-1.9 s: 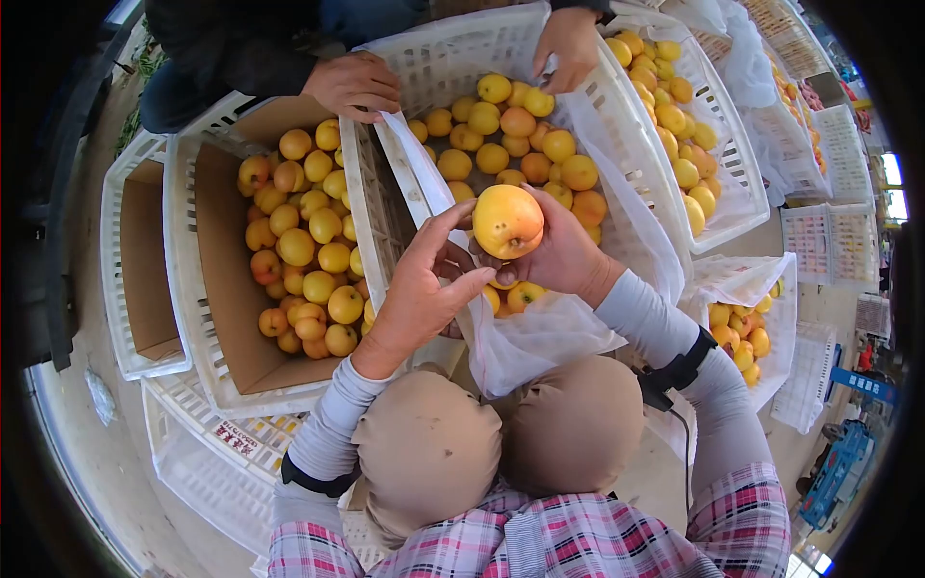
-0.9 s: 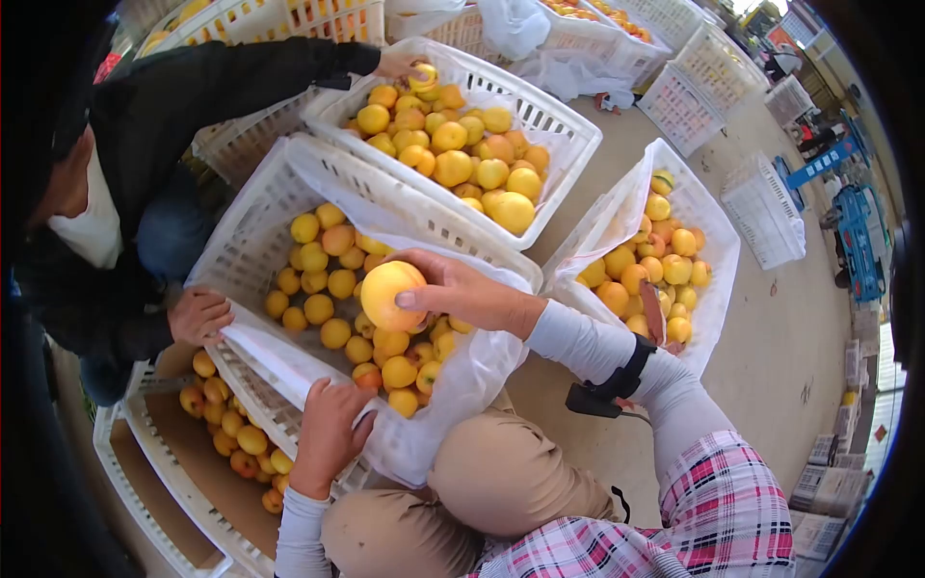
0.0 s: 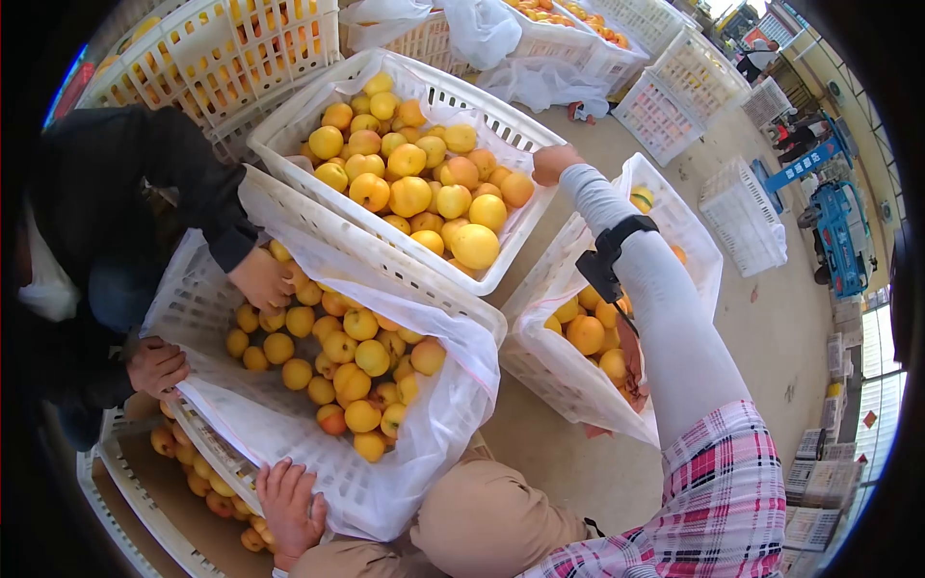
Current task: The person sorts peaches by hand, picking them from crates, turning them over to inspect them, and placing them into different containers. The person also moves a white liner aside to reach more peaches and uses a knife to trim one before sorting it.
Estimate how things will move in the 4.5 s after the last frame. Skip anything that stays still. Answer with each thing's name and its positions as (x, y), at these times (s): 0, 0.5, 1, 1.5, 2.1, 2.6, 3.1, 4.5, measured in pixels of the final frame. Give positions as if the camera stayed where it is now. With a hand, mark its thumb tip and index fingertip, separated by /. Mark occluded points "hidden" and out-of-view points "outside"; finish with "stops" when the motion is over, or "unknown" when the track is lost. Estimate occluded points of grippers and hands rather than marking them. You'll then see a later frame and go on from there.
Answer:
yellow peach with a crease: hidden hidden hidden hidden hidden (340, 371) (263, 451) (237, 504)
right hand: (542, 175)/(543, 168) (540, 162)/(546, 156) (546, 144)/(548, 142) (446, 181)/(450, 183) (369, 393)/(339, 382) (349, 401)/(303, 371) (245, 497)/(229, 447) (200, 472)/(245, 482)

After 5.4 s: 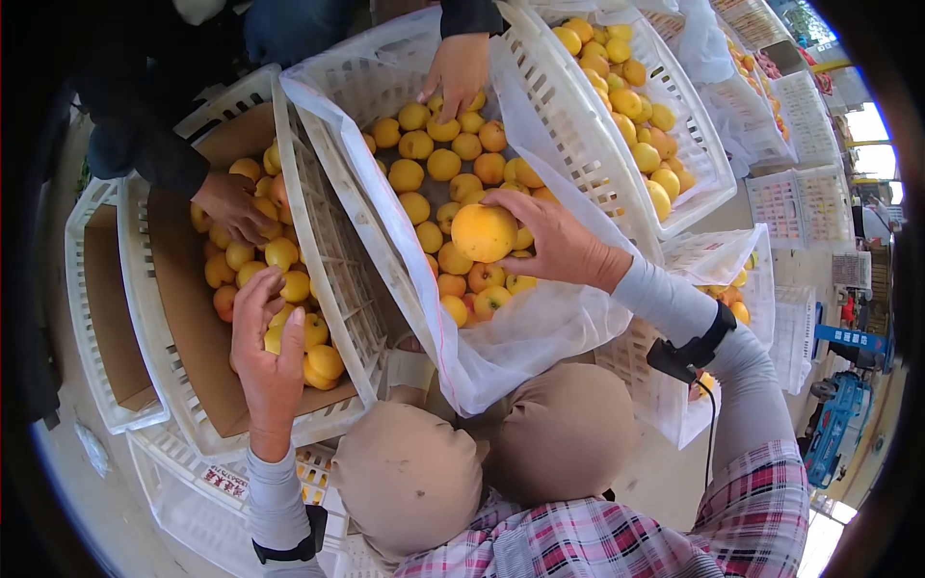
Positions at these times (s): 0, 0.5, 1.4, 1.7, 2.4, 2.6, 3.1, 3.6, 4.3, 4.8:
golden yellow peach: (483, 231) (665, 160) hidden hidden hidden hidden hidden hidden hidden hidden
large yellow peach: hidden hidden hidden hidden (463, 196) (470, 207) (418, 232) (254, 320) (256, 304) (256, 304)
orange peach with a deep crease: hidden hidden hidden hidden hidden hidden hidden hidden (461, 200) (365, 259)
left hand: (291, 313)/(274, 274) (373, 292)/(380, 264) (452, 256)/(467, 227) (424, 330)/(431, 309) (421, 336)/(421, 303) (417, 281)/(386, 214) (426, 273)/(379, 198) (276, 332)/(238, 289) (247, 312)/(233, 286) (393, 295)/(345, 216)
right hand: (504, 265)/(486, 204) (687, 167)/(663, 148) (646, 129)/(639, 124) (511, 171)/(502, 161) (469, 219)/(461, 190) (495, 165)/(441, 227) (440, 186)/(401, 234) (504, 152)/(506, 161) (461, 169)/(451, 211) (419, 188)/(426, 247)

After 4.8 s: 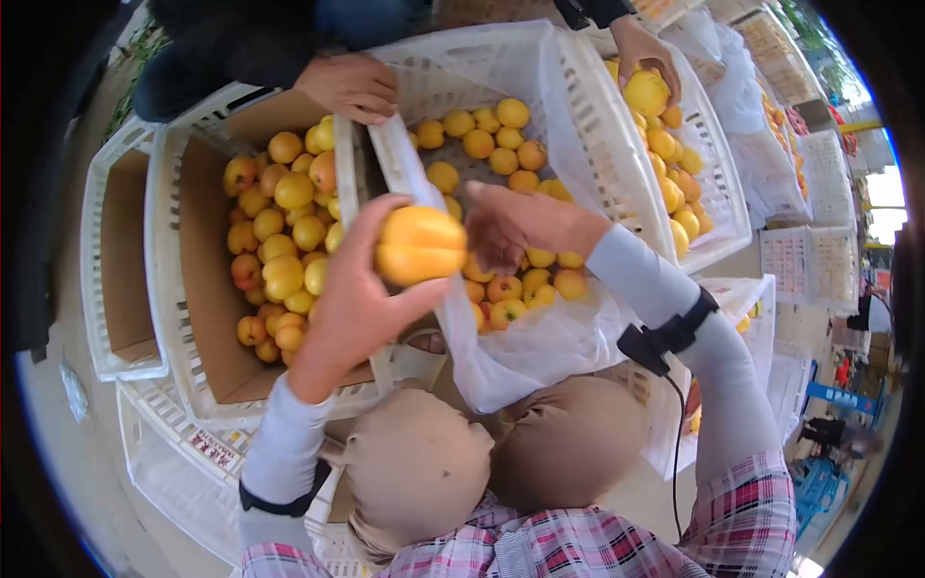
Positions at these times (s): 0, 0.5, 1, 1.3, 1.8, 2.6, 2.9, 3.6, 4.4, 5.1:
orange peach with a deep crease: (421, 246) (264, 321) hidden hidden hidden hidden hidden hidden hidden hidden
round yellow-orange peach: hidden hidden hidden (511, 168) (437, 225) (250, 315) (265, 359) stops
large golden peach: hidden hidden hidden hidden hidden (545, 220) (527, 200) (437, 229) (428, 250) (308, 240)
left hand: (442, 284)/(408, 203) (266, 328)/(247, 294) (277, 306)/(266, 279) (289, 299)/(281, 272) (456, 278)/(415, 173) (253, 312)/(231, 288) (266, 270)/(250, 240) (441, 262)/(417, 196) (371, 213)/(433, 224) (277, 258)/(288, 254)
right hand: (472, 190)/(467, 248) (564, 179)/(569, 166) (527, 181)/(521, 156) (509, 180)/(511, 146) (448, 179)/(413, 257) (554, 239)/(540, 194) (525, 227)/(527, 173) (452, 283)/(448, 195) (440, 279)/(439, 205) (514, 234)/(516, 215)

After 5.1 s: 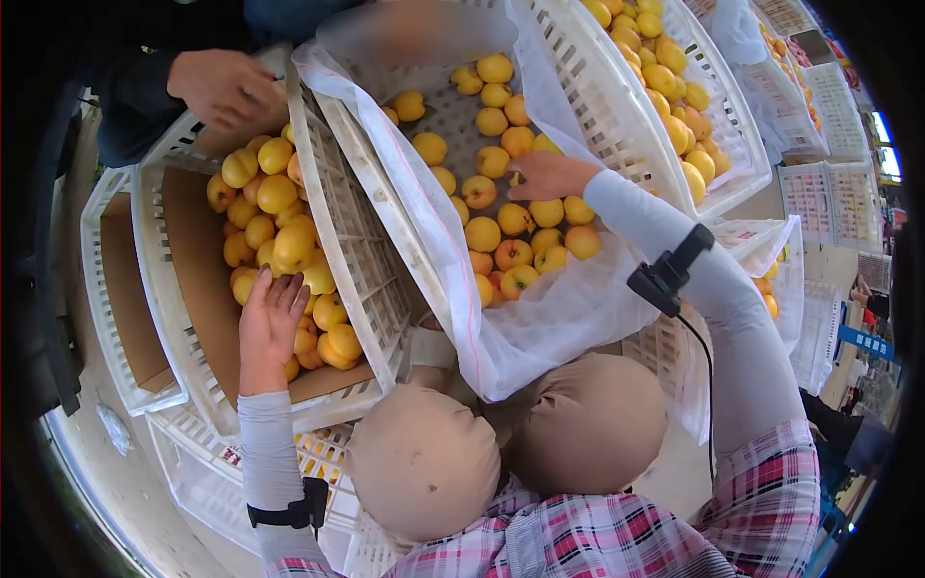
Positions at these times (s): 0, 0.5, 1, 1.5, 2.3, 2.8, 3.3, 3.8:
large golden peach: (295, 243) (296, 211) (296, 211) (296, 211) (296, 211) (296, 211) (296, 211) hidden
yellow peach with a pink blush: hidden (477, 197) (392, 182) (380, 204) (268, 289) (238, 288) (238, 288) hidden
yellow peach with red speckles: hidden hidden hidden hidden (489, 168) (482, 141) (378, 203) (655, 174)
left hand: (262, 270)/(276, 262) (281, 272)/(291, 251) (375, 231)/(370, 180) (409, 245)/(340, 159) (285, 294)/(259, 268) (333, 245)/(309, 202) (413, 236)/(369, 163) (578, 227)/(574, 183)
right hand: (511, 198)/(511, 176) (485, 214)/(473, 183) (422, 226)/(389, 131) (424, 241)/(389, 151) (489, 173)/(482, 157) (493, 92)/(471, 170) (422, 166)/(443, 217) (659, 223)/(650, 138)

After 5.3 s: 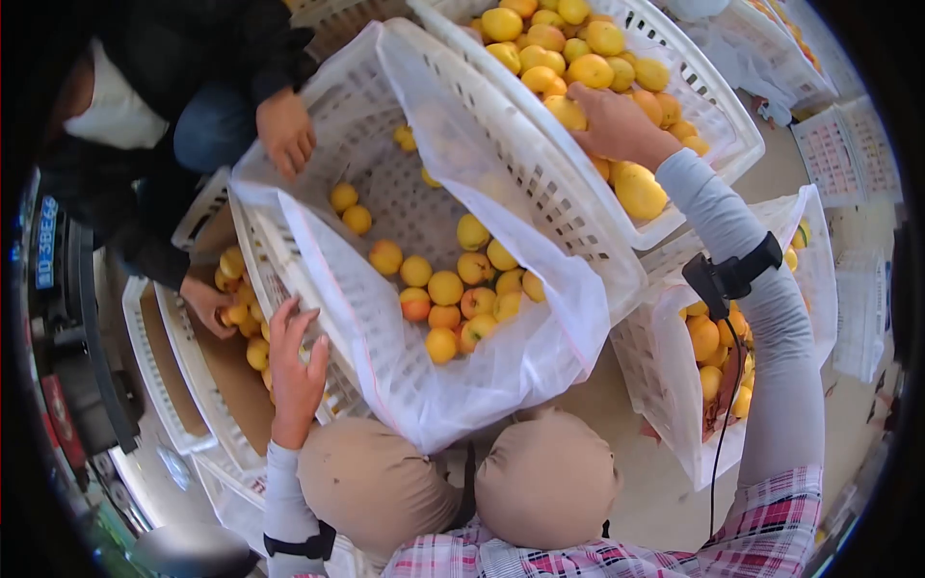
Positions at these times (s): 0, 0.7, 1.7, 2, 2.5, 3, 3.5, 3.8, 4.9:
blemished pale yellow peach: (473, 231) hidden (372, 293) (474, 276) (695, 108) (696, 118) stops
left hand: (320, 343)/(313, 316) (327, 372)/(316, 348) (334, 333)/(329, 283) (322, 345)/(324, 317) (343, 357)/(341, 337) (344, 358)/(341, 338) (339, 359)/(331, 338) (341, 362)/(331, 350) (306, 329)/(319, 269)
right hand: (566, 133)/(576, 100) (461, 247)/(454, 228) (333, 306)/(354, 296) (454, 301)/(456, 245) (683, 114)/(702, 100) (653, 103)/(661, 84) (407, 269)/(423, 252) (381, 324)/(360, 303) (337, 338)/(323, 263)

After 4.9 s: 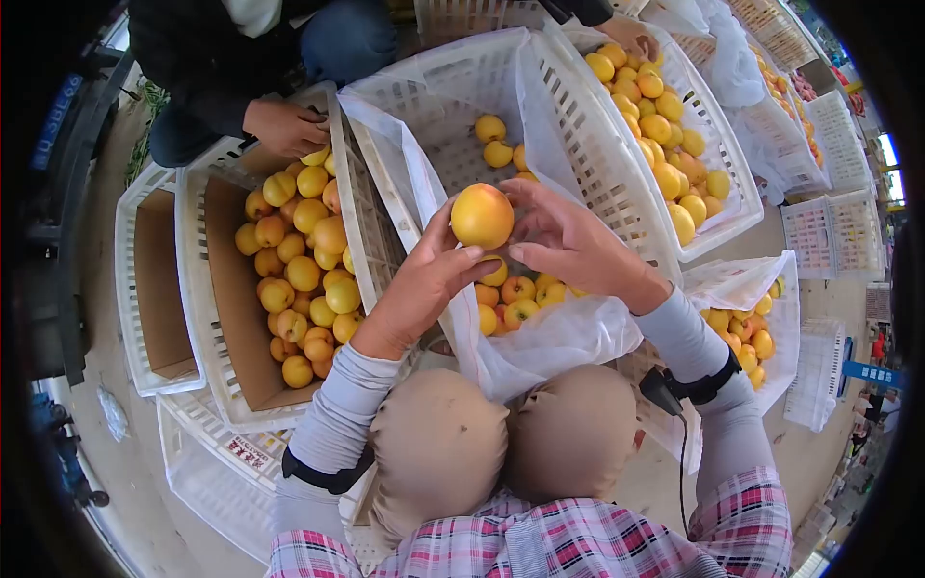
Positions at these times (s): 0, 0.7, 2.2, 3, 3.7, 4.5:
large yellow-orange peach: hidden hidden (488, 227) (507, 224) (687, 191) (663, 206)
left hand: (479, 242)/(477, 198) (471, 251)/(443, 178) (330, 298)/(326, 270) (514, 235)/(498, 192) (464, 246)/(475, 230) (471, 252)/(480, 243)
right hand: (518, 255)/(504, 191) (492, 253)/(486, 188) (497, 235)/(480, 209) (534, 225)/(520, 218) (693, 202)/(696, 180) (686, 230)/(697, 208)

